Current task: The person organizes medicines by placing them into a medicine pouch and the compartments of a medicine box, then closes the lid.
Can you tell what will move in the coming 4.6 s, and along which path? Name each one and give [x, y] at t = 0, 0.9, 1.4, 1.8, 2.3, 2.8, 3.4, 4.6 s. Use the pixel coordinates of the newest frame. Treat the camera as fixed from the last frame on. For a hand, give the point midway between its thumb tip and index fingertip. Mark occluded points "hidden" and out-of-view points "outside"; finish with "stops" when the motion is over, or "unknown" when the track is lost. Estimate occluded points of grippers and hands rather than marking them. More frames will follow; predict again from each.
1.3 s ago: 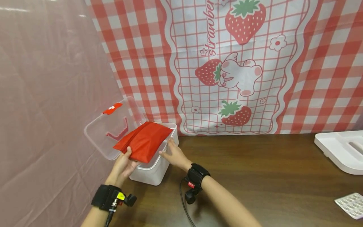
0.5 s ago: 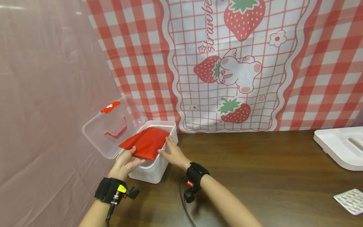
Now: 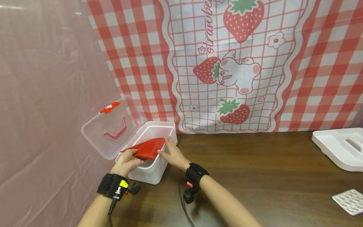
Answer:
white compartment tray: [344, 148] [344, 148] [344, 148] [344, 148] [344, 148] [344, 148] [344, 148] [356, 149]
left hand: [144, 147] [153, 160] [157, 161] [160, 169] [163, 157] [191, 157] [229, 152] [294, 153]

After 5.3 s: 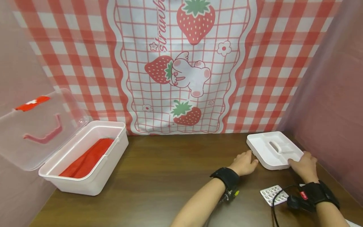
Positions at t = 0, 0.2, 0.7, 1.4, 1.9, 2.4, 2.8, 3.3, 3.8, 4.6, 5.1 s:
white compartment tray: [275, 149] [270, 151] [262, 152] [241, 156] [229, 163] [217, 171] [205, 181] [197, 191] [195, 195] stops
left hand: [257, 156] [257, 156] [246, 153] [222, 153] [209, 157] [196, 159] [189, 159] [186, 164] [173, 185] [170, 191] unknown
right hand: [300, 157] [295, 157] [283, 162] [262, 167] [248, 172] [242, 172] [228, 187] [221, 206] [218, 213] [229, 205] [265, 194]

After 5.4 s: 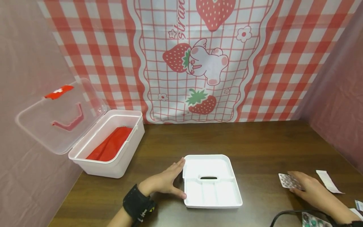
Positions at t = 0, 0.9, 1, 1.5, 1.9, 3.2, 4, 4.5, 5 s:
silver blister pack of small white pills: [289, 182] [285, 184] [284, 184] [263, 179] [240, 181] [228, 189] [229, 189] stops
right hand: [290, 181] [285, 179] [284, 178] [267, 170] [245, 170] [232, 182] [231, 188] [231, 188] [237, 186]

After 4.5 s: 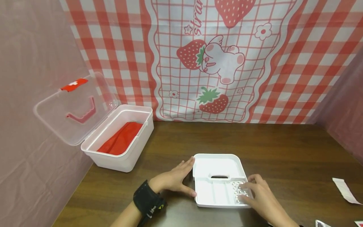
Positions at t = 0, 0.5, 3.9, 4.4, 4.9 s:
blister pack of green and white capsules: [322, 224] [322, 224] [306, 207] [275, 198] [246, 170]
right hand: [242, 191] [248, 189] [308, 200] [278, 188] [251, 164]

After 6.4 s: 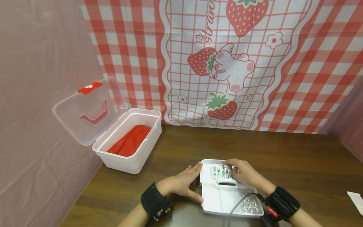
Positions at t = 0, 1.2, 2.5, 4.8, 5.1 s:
narrow white sachet: [357, 202] [357, 202] [358, 203] hidden [311, 185]
right hand: [229, 166] [258, 171] [356, 200] unknown

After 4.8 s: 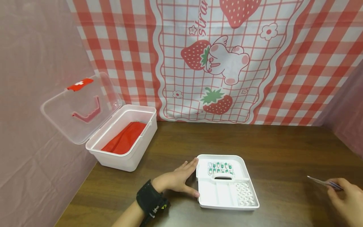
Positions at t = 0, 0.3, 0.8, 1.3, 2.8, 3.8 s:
narrow white sachet: hidden [305, 178] [271, 175] [232, 181] [223, 192] [223, 193]

